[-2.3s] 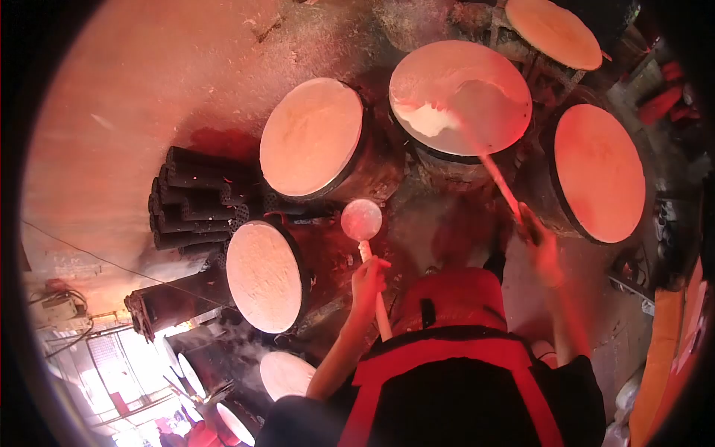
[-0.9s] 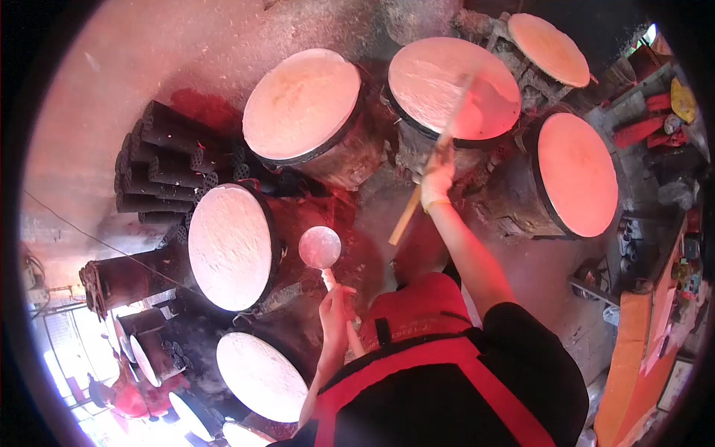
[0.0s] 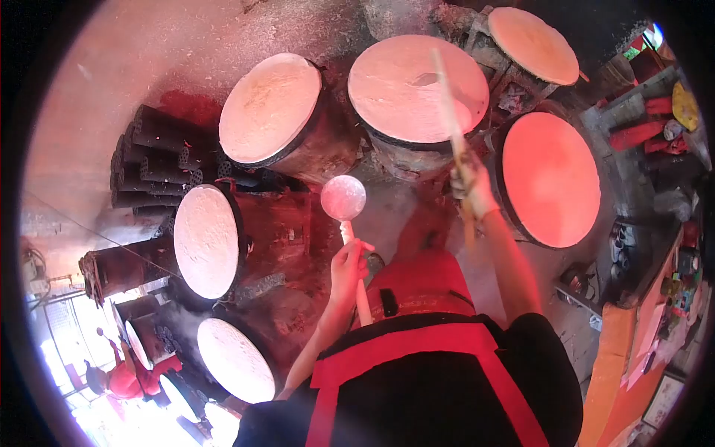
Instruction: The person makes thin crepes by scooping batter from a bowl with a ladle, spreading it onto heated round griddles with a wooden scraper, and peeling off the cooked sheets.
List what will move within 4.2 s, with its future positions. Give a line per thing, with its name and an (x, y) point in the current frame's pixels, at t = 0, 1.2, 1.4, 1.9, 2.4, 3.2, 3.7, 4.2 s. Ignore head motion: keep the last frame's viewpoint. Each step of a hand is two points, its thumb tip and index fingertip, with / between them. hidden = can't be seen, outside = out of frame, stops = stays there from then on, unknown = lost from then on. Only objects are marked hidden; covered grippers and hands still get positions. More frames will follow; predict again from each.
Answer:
metal ladle with pale handle: (347, 231) (349, 185) (350, 184) (389, 112) (372, 117) (226, 246) (204, 193) (298, 132)
long wooden scraper: (457, 140) (455, 148) (451, 134) (439, 153) (423, 156) (223, 169) outside (591, 27)
thin round crepe: (269, 108) (269, 108) (269, 108) (269, 108) (269, 108) (269, 108) (293, 42) outside
left hand: (357, 241)/(369, 248) (351, 201)/(359, 205) (353, 198)/(359, 202) (391, 119)/(389, 122) (373, 122)/(381, 126) (234, 247)/(238, 246) (211, 195)/(213, 195) (296, 142)/(302, 136)
right hand: (463, 157)/(460, 150) (454, 155)/(462, 142) (442, 131)/(445, 129) (440, 174)/(441, 166) (440, 185)/(442, 173) (234, 166)/(231, 152) (278, 5)/(283, 5) (580, 18)/(579, 21)

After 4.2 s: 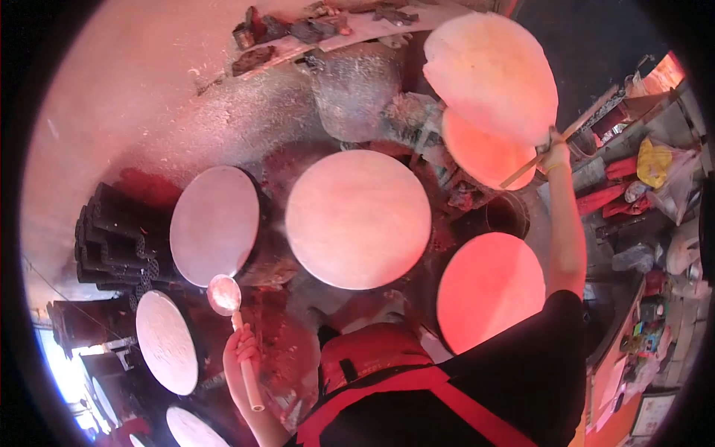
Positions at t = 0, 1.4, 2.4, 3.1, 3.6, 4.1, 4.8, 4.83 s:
metal ladle with pale handle: (237, 321) outside hidden outside (152, 243) (206, 191) (131, 259) (133, 267)
long wooden scraper: (562, 136) outside outside outside (184, 217) (257, 226) (212, 235) (210, 231)
thin round crepe: (492, 78) hidden hidden (488, 132) stops
left hand: (237, 330)/(241, 326) outside unknown
right hand: (550, 125)/(548, 130) outside outside outside (228, 233)/(204, 217) (265, 245)/(262, 226) (207, 243)/(215, 230) (204, 237)/(213, 224)

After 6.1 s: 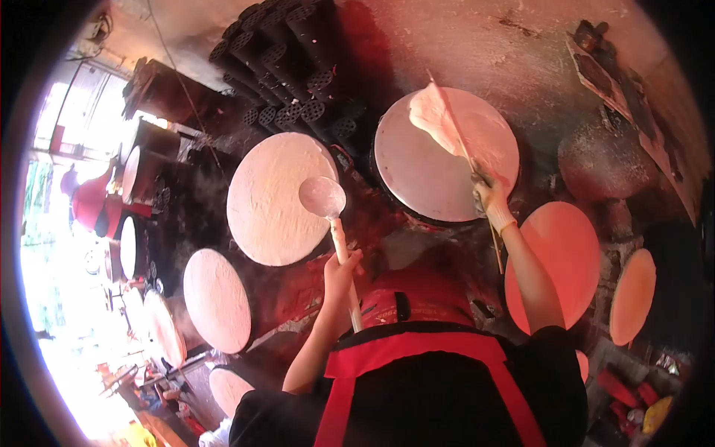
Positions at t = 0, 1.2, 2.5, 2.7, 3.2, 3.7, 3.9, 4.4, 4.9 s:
metal ladle with pale handle: (336, 229) (360, 255) (269, 306) (278, 308) (314, 311) (380, 308) (391, 304) (382, 280) (430, 229)
long wooden scraper: (471, 168) (514, 197) (359, 209) (377, 223) (422, 243) (481, 239) (468, 232) (496, 237) (457, 258)
left hand: (358, 250)/(358, 256) (383, 282)/(384, 274) (284, 331)/(288, 325) (292, 334)/(296, 328) (330, 339)/(332, 334) (385, 330)/(390, 326) (396, 323)/(402, 320) (386, 299)/(389, 297) (442, 230)/(438, 236)
right hand: (476, 179)/(471, 176) (526, 219)/(521, 207) (359, 210)/(369, 197) (372, 230)/(382, 216) (423, 262)/(425, 247) (490, 256)/(486, 246) (465, 241)/(464, 224) (494, 245)/(497, 232) (459, 275)/(460, 263)

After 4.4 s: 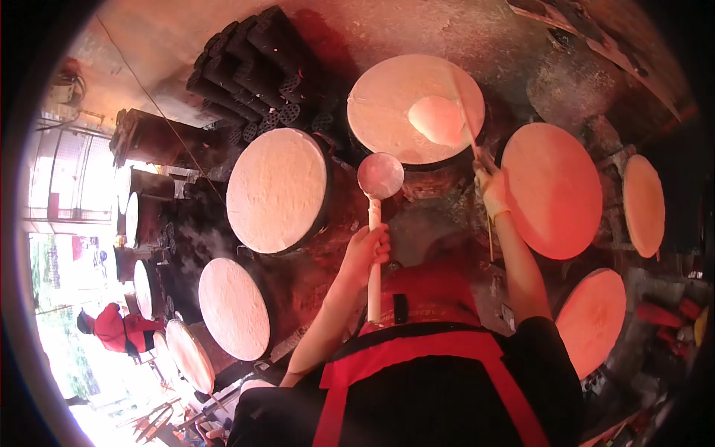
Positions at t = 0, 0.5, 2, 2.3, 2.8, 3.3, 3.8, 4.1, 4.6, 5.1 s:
metal ladle with pale handle: (374, 210) (410, 160) (363, 212) (499, 278) (610, 365) (641, 316) (648, 199) (645, 179) (662, 334) (617, 380)
long wooden scraper: (476, 154) (445, 182) (490, 179) (568, 360) (620, 368) (669, 352) (671, 208) (635, 195) (663, 343) (590, 405)
thin round crepe: (591, 321) (591, 321) (591, 321) (591, 321) (580, 314) (607, 325) (677, 218) (646, 200) stops
left hand: (382, 227)/(386, 227) (422, 158)/(419, 164) (350, 226)/(360, 231) (475, 283)/(492, 297) (602, 367)/(607, 376) (636, 313)/(640, 324) (647, 205)/(643, 213) (645, 188)/(642, 195) (664, 333)/(658, 333) (612, 387)/(616, 377)
right hand: (476, 161)/(476, 151) (452, 197)/(449, 188) (481, 194)/(485, 196) (566, 361)/(568, 359) (615, 371)/(615, 368) (657, 359)/(659, 354) (684, 237)/(686, 230) (643, 213)/(647, 206) (641, 381)/(652, 366) (575, 422)/(583, 414)

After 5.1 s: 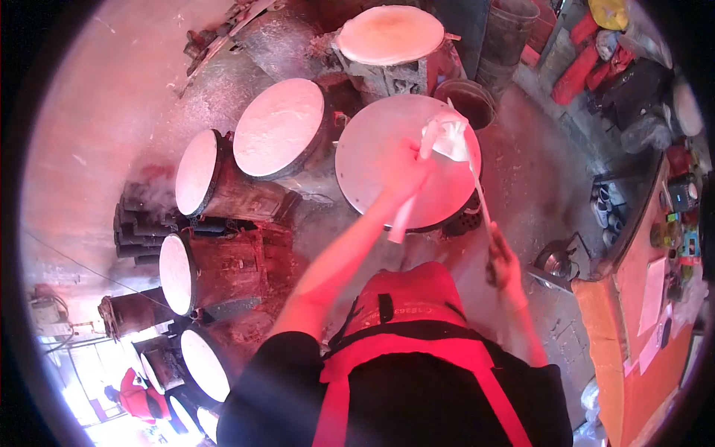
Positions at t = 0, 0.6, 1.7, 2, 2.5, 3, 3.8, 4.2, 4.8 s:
metal ladle with pale handle: (426, 151) (376, 118) (296, 297) (317, 319) (333, 328) (342, 339) (282, 312) (265, 341) (291, 329)
long wooden scraper: (484, 210) (462, 187) (390, 178) (441, 164) (449, 156) (422, 170) (415, 251) (322, 220) (366, 254)
left hand: (430, 162)/(420, 151) (363, 130)/(363, 127) (307, 297)/(306, 303) (328, 314)/(331, 318) (345, 327)/(347, 323) (358, 346)/(362, 338) (291, 322)/(294, 319) (276, 349)/(280, 347) (300, 342)/(306, 336)
right hand: (492, 246)/(493, 228) (459, 205)/(462, 192) (403, 198)/(402, 186) (443, 174)/(441, 163) (456, 164)/(448, 152) (451, 183)/(441, 182) (403, 283)/(400, 272) (317, 224)/(327, 211) (368, 275)/(372, 258)

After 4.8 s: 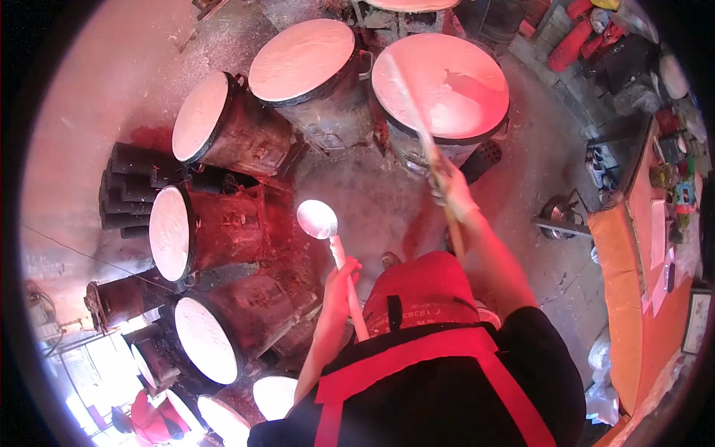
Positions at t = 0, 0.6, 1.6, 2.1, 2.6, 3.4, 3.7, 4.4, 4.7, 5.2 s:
metal ladle with pale handle: (336, 248) (420, 210) (418, 177) (413, 118) (428, 97) (377, 238) (336, 252) (318, 256) stops
long wooden scraper: (429, 148) (509, 137) (489, 127) (493, 149) (521, 113) (373, 215) (335, 274) (323, 274) stops
left hand: (352, 261)/(353, 258) (436, 221)/(436, 220) (427, 191)/(427, 195) (421, 125)/(420, 131) (434, 108)/(435, 111) (376, 238)/(391, 245) (346, 254)/(349, 261) (323, 258)/(329, 256) (323, 258)/(329, 255) (319, 255)/(325, 252)
right hand: (434, 167)/(432, 154) (524, 154)/(516, 147) (489, 145)/(488, 134) (505, 179)/(504, 166) (522, 132)/(519, 121) (411, 223)/(398, 213) (383, 190)/(389, 193) (416, 154)/(424, 154) (424, 154)/(431, 152) (390, 147)/(396, 142)

